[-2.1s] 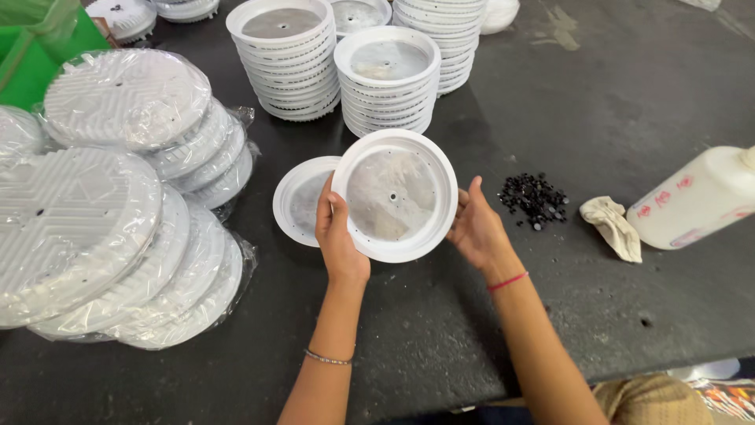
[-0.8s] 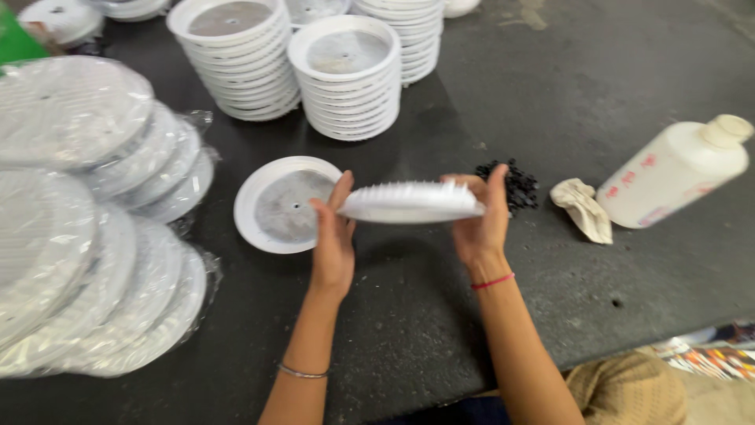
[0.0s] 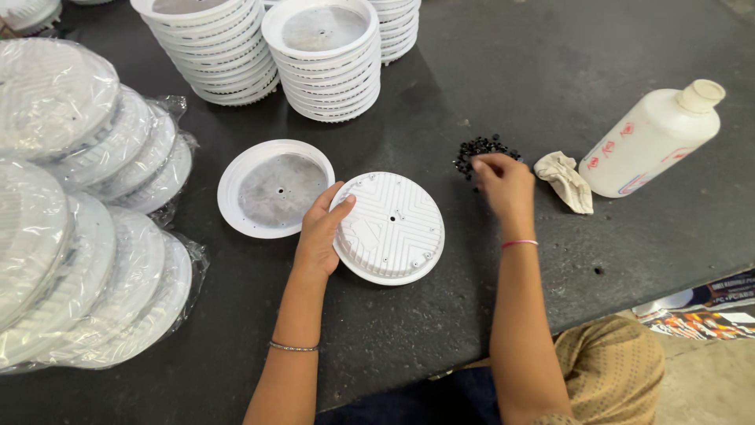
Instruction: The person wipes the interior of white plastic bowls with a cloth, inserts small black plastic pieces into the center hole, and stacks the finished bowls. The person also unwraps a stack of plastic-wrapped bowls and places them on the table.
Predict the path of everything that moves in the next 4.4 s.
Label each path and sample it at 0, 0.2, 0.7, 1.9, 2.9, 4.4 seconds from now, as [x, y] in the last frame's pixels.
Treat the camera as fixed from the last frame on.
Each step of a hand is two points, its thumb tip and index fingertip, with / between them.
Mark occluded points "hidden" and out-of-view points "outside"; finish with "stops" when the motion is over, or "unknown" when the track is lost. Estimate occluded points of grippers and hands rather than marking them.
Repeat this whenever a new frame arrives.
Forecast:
white plastic bowl: [388, 227] [395, 229] [392, 227] [369, 224] stops
small black plastic piece: hidden hidden hidden [451, 194] [377, 208] [386, 209]
left hand: [352, 199]/[346, 185] [353, 199]/[352, 187] [347, 197]/[346, 184] [325, 197]/[319, 186] [335, 189]/[323, 174] [336, 190]/[320, 170]
right hand: [478, 163]/[477, 159] [487, 184]/[488, 177] [482, 193]/[482, 184] [454, 198]/[455, 186] [382, 215]/[374, 199] [386, 216]/[381, 149]

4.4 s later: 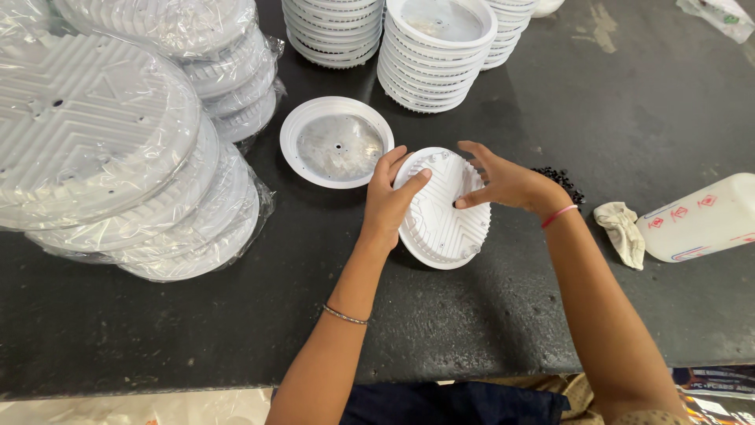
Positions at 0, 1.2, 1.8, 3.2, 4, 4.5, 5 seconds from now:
white plastic bowl: [442, 208] [476, 231] outside [445, 11] stops
white plastic bowl: [336, 142] [336, 142] [336, 142] [336, 142] [397, 158] [425, 145] [422, 180]
small black plastic piece: [455, 204] [463, 246] hidden hidden hidden hidden hidden
left hand: [425, 172]/[406, 149] [439, 211]/[447, 145] [231, 149]/[290, 89] [241, 159]/[263, 149] [274, 158]/[296, 150] [297, 154]/[318, 149] [343, 145]/[352, 147]
right hand: [458, 211]/[464, 146] [543, 239]/[525, 228] [580, 14]/outside [384, 136]/[379, 121] [411, 218]/[397, 204] [436, 208]/[431, 194] [484, 171]/[467, 170]

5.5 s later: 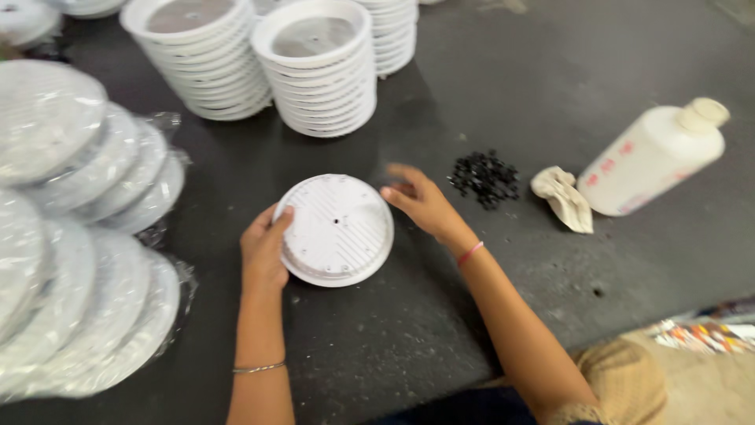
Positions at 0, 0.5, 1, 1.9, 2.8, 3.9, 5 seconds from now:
small black plastic piece: hidden hidden hidden [452, 178] [351, 211] [347, 217] [366, 219]
left hand: [290, 211]/[289, 204] [272, 204]/[280, 204] [277, 201]/[288, 204] [276, 198]/[289, 200] [292, 195]/[296, 189] [293, 195]/[295, 188] [304, 199]/[306, 187]
right hand: [387, 193]/[392, 170] [504, 141]/[511, 125] [457, 176]/[464, 170] [459, 178]/[459, 169] [356, 216]/[349, 201] [355, 223]/[347, 208] [365, 225]/[384, 155]

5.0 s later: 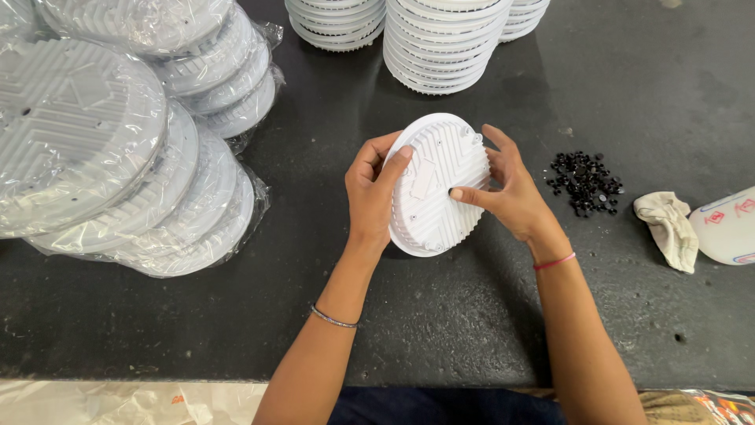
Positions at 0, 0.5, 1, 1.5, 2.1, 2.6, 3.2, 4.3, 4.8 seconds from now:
small black plastic piece: [451, 191] [447, 191] [444, 189] [435, 190] [435, 191] hidden hidden hidden hidden
left hand: [406, 152]/[408, 140] [369, 138]/[405, 138] [366, 140]/[397, 139] [371, 143]/[384, 140] [374, 141]/[387, 138] [351, 137]/[379, 119] [341, 139]/[370, 108] [353, 143]/[402, 135] [355, 142]/[402, 136]
right hand: [453, 197]/[489, 129] [450, 195]/[494, 127] [447, 195]/[489, 132] [500, 157]/[475, 159] [492, 163]/[466, 170] [536, 156]/[502, 178] [576, 145]/[541, 122] [564, 146]/[526, 128] [564, 146]/[524, 129]

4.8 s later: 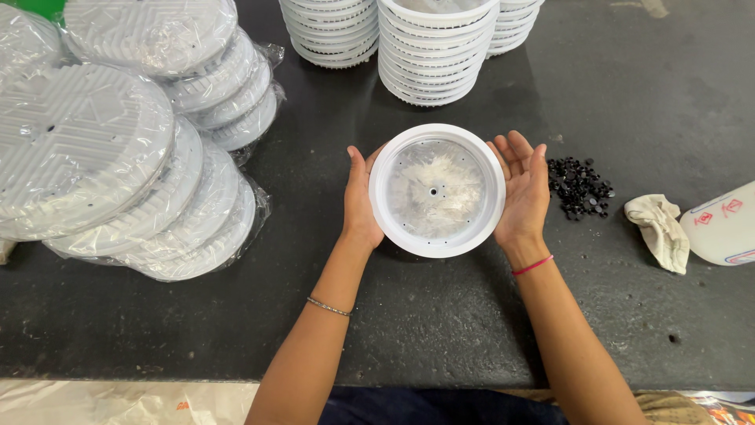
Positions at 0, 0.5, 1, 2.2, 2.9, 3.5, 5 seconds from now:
white plastic bowl: [436, 190] [437, 191] [438, 190] [393, 159] outside outside outside
left hand: [348, 150]/[394, 144] [348, 150]/[395, 144] [347, 149]/[395, 141] [315, 149]/[340, 130] [276, 146]/[310, 122] [280, 147]/[313, 123] [271, 158]/[292, 131]
right hand: [546, 149]/[510, 135] [548, 149]/[510, 135] [550, 150]/[512, 134] [452, 180]/[437, 187] outside outside [189, 98]/[185, 111]

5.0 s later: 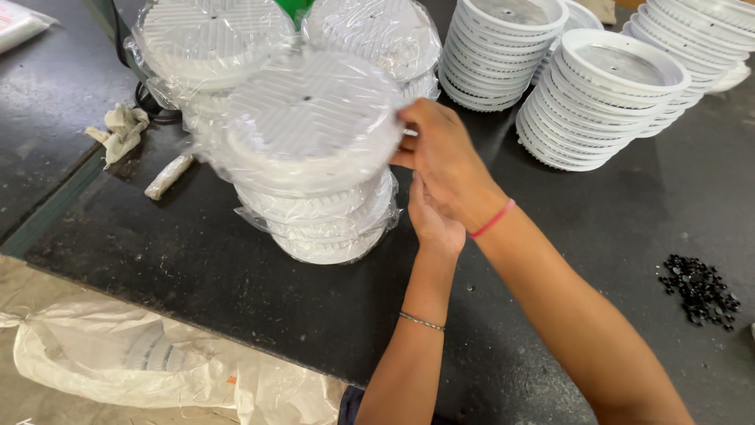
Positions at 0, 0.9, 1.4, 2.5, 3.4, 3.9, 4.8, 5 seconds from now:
plastic-wrapped pair of white bowls: [309, 118] [597, 250] [608, 255] [642, 274] [561, 250] [540, 261] [554, 272] [554, 272]
left hand: [413, 175]/[435, 157] [530, 214]/[524, 214] [514, 217]/[512, 221] [624, 268]/[632, 252] [521, 188]/[513, 182] [580, 232]/[578, 227] [603, 245]/[598, 238] [603, 246]/[598, 239]
right hand: [407, 111]/[394, 120] [661, 252]/[642, 237] [688, 254]/[676, 241] [626, 285]/[637, 274] [603, 261]/[606, 262] [613, 262]/[604, 255] [643, 265]/[629, 250] [611, 266]/[592, 252]

